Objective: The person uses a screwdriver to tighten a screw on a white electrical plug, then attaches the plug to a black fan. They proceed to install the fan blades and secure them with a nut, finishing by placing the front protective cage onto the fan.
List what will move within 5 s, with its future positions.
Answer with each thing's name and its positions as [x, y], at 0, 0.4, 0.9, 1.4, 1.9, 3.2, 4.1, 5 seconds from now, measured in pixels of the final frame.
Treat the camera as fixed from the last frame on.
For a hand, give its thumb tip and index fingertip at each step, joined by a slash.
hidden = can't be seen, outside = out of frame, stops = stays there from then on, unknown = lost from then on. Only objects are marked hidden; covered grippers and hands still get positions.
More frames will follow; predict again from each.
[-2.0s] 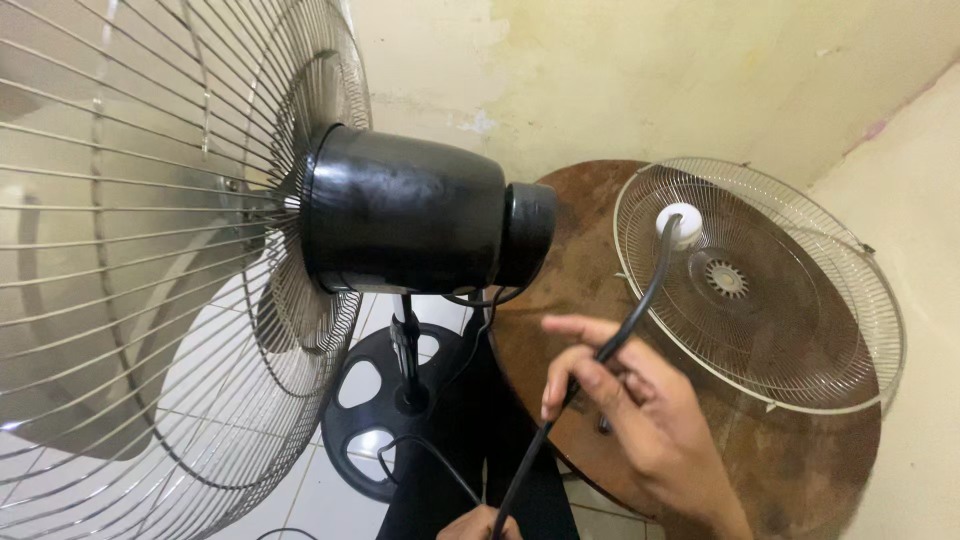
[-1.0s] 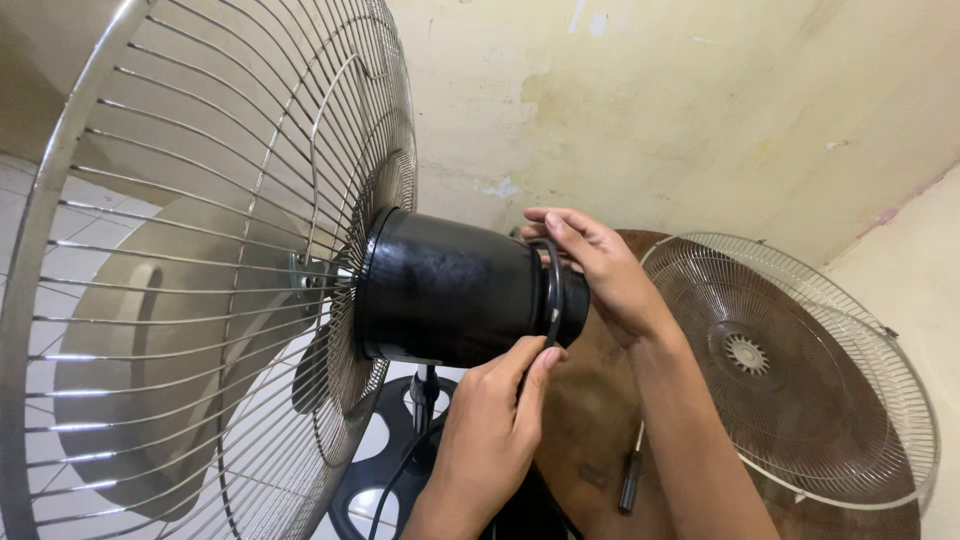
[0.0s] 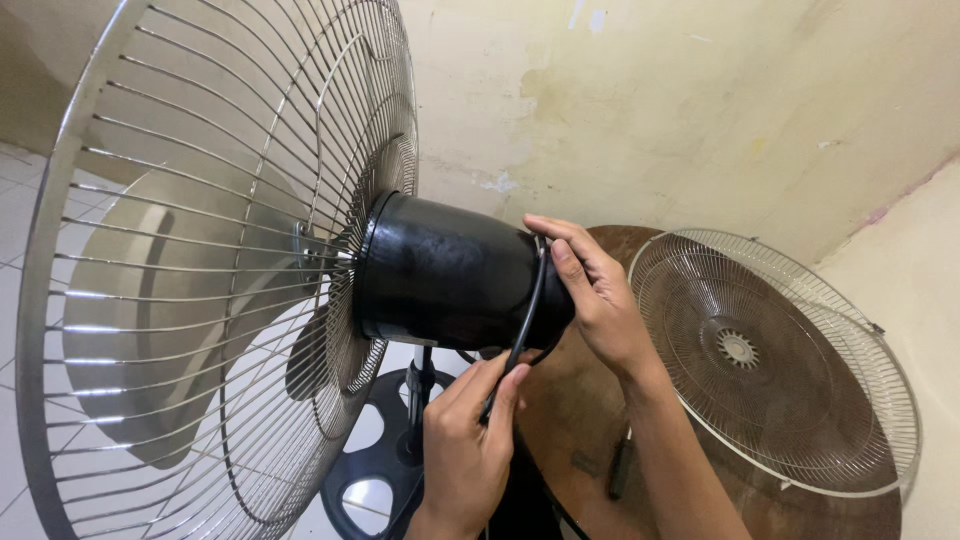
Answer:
black power cord with white plug: [535, 300] [538, 305] [537, 298] [549, 299] [548, 306] [518, 318] [562, 314] [549, 303]
left hand: [520, 373]/[527, 356] [513, 383]/[515, 375] [533, 341]/[539, 344] [502, 387]/[501, 387] [548, 344]/[543, 355] [458, 472]/[451, 447] [395, 486]/[390, 473] [432, 363]/[420, 340]
right hand: [556, 247]/[527, 225] [547, 256]/[532, 222] [543, 261]/[525, 232] [547, 263]/[537, 229] [536, 272]/[545, 215] [502, 390]/[542, 336] [505, 411]/[533, 369] [493, 434]/[506, 387]

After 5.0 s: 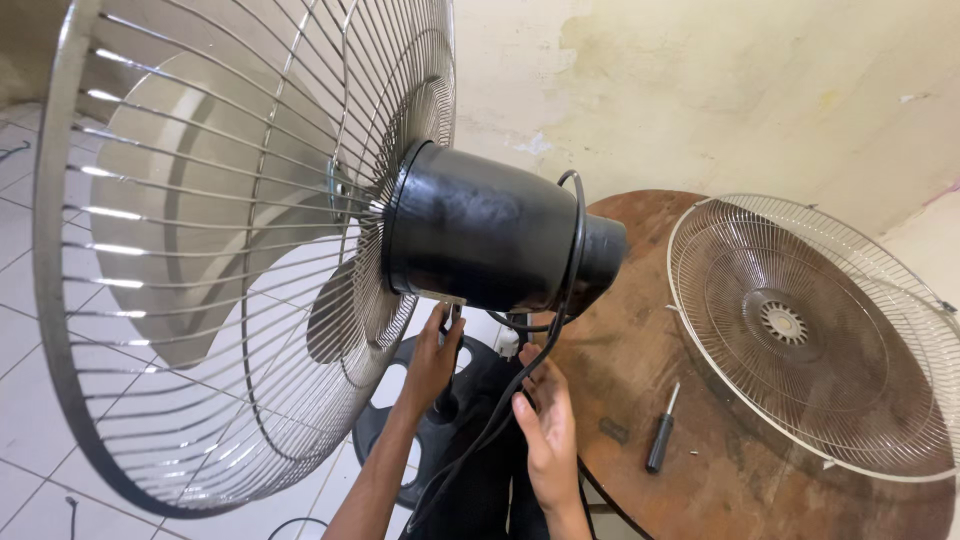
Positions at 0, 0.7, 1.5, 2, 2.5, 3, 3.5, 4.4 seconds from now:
black standing fan with rear cage: [398, 219] [398, 219] [398, 219] [398, 219] [401, 235] [362, 260] [375, 274] [392, 264]
left hand: [463, 324]/[451, 301] [465, 314]/[458, 306] [427, 428]/[448, 426] [442, 377]/[421, 347] [468, 323]/[464, 300] [464, 327]/[459, 297] [428, 385]/[445, 360] [402, 425]/[425, 421]
right hand: [520, 396]/[536, 351] [525, 393]/[528, 348] [570, 403]/[582, 367] [557, 422]/[569, 385] [452, 349]/[487, 245] [421, 346]/[449, 235] [469, 272]/[474, 239] [543, 408]/[544, 360]

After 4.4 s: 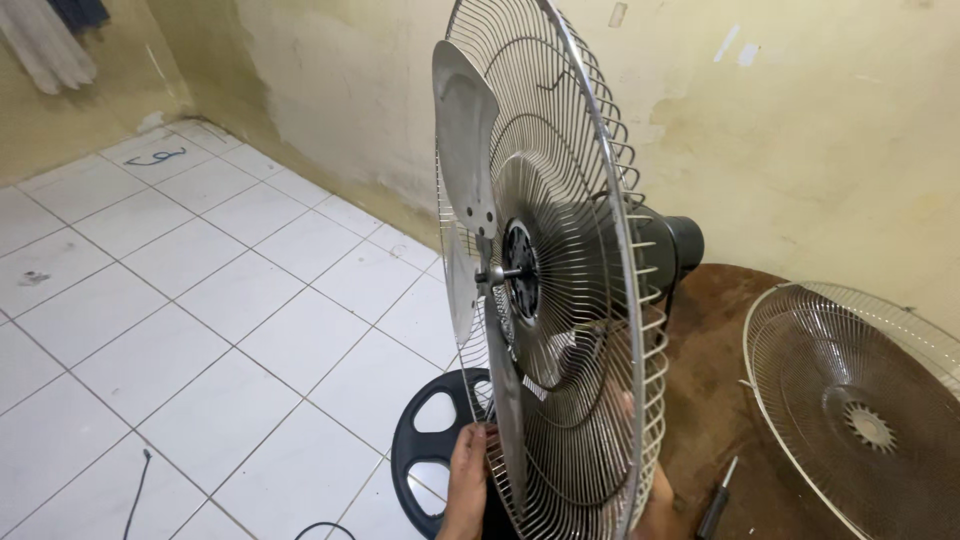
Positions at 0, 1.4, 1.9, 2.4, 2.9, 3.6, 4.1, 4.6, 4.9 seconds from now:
black standing fan with rear cage: [540, 270] [571, 276] [596, 275] [566, 262] [572, 267] stops
three-blade metal fan propeller: [486, 278] [486, 278] [486, 278] [583, 312] [577, 314] [573, 328] [575, 329] [577, 326] [579, 321]
left hand: [479, 428]/[497, 430] [373, 330]/[397, 314] [388, 364]/[398, 350] [397, 386]/[405, 371] [433, 407]/[378, 377] [556, 384]/[514, 329] [559, 366]/[545, 319] [558, 345]/[548, 320] [556, 337]/[549, 315]
right hand: [639, 426]/[641, 385] [633, 393]/[690, 357] [623, 392]/[696, 359] [538, 377]/[597, 328] [539, 362]/[590, 324] [561, 363]/[609, 321] [566, 367]/[602, 320] [568, 369]/[602, 317] [574, 359]/[604, 315]

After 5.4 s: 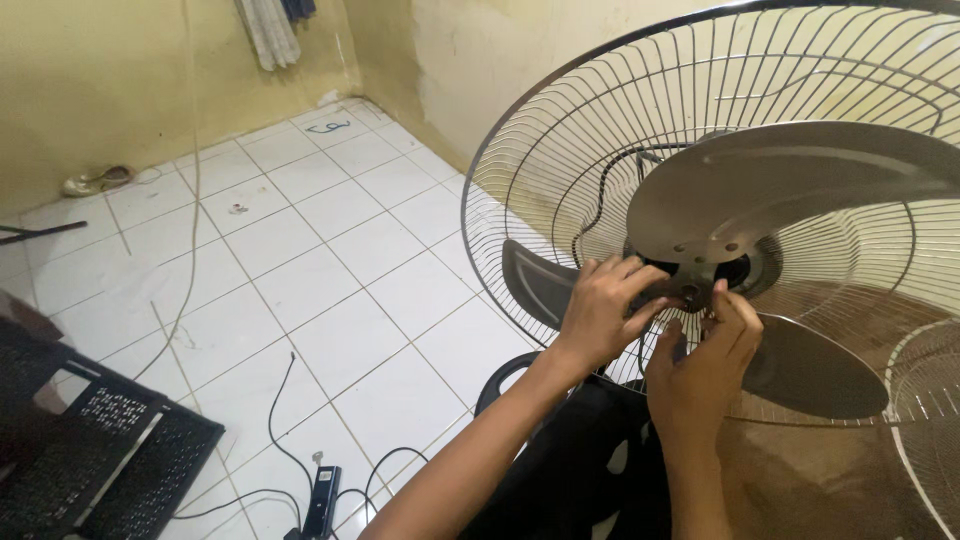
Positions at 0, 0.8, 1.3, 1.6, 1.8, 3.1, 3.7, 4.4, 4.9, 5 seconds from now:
three-blade metal fan propeller: [690, 291] [691, 292] [687, 285] [677, 287] [679, 286] [697, 270] [680, 297] [695, 289] [710, 291] [704, 294]
left hand: [666, 306]/[663, 283] [672, 298]/[666, 272] [674, 299]/[671, 274] [674, 307]/[669, 284] [671, 312]/[667, 289] [659, 310]/[655, 288] [663, 318]/[659, 298] [659, 310]/[652, 288] [670, 335]/[657, 286] [665, 326]/[650, 294]
right hand: [673, 324]/[724, 284] [672, 315]/[724, 281] [678, 317]/[727, 285] [680, 323]/[727, 298] [687, 322]/[726, 300] [686, 333]/[713, 293] [684, 353]/[708, 339] [694, 325]/[707, 310] [684, 336]/[706, 305] [677, 340]/[702, 310]

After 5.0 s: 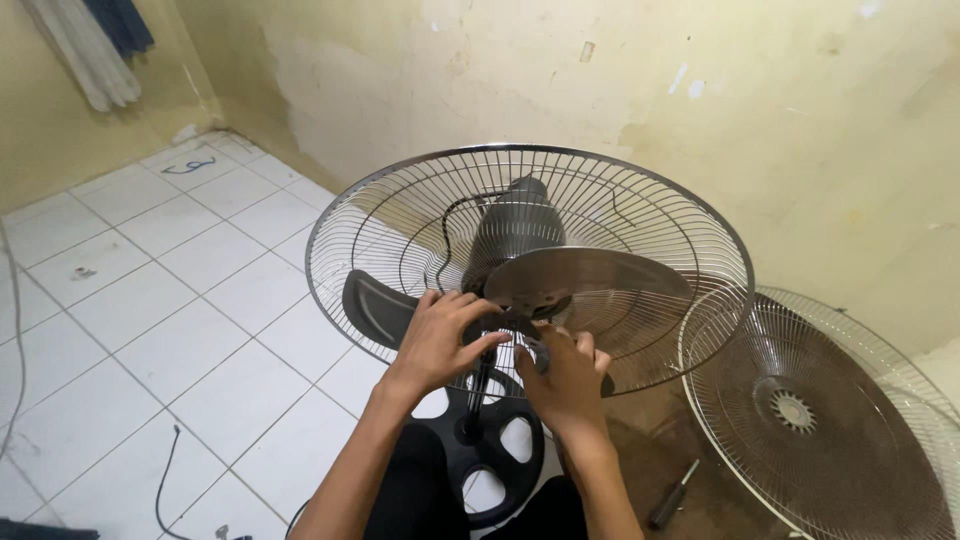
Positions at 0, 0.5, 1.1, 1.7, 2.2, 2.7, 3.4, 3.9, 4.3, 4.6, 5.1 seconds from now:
right hand: [517, 350]/[533, 321] [513, 329]/[526, 325] [522, 337]/[522, 323] [523, 339]/[527, 330] [526, 339]/[518, 337] [531, 341]/[526, 336] [531, 336]/[530, 334] [529, 339]/[535, 340] [533, 340]/[532, 341] [533, 334]/[536, 340] [535, 343]/[534, 341]

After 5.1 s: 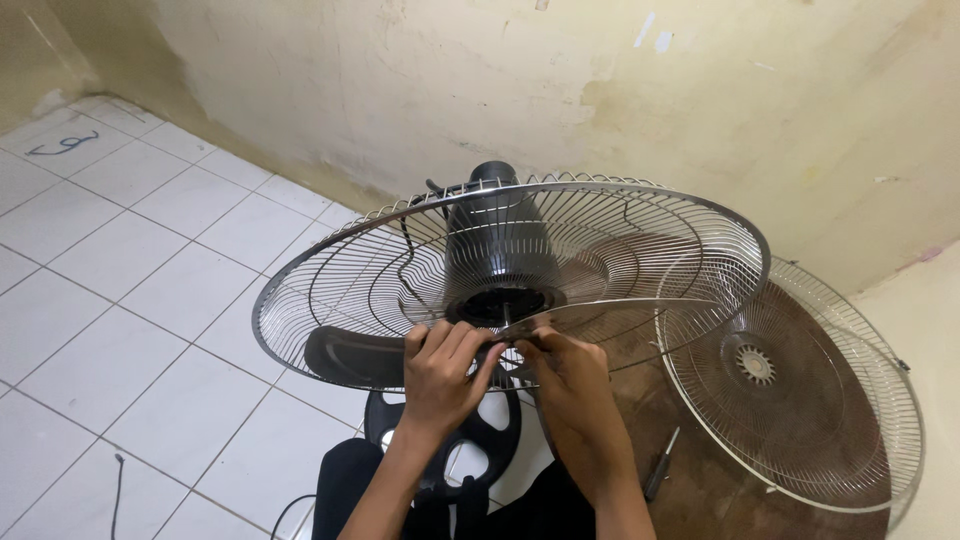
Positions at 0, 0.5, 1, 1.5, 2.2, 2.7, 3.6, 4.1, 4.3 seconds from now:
right hand: [526, 345]/[524, 342] [524, 348]/[516, 346] [518, 345]/[506, 344] [521, 348]/[512, 341] [517, 348]/[505, 341] [514, 348]/[509, 338] [518, 351]/[512, 342] [510, 349]/[503, 344] [510, 345]/[506, 347]

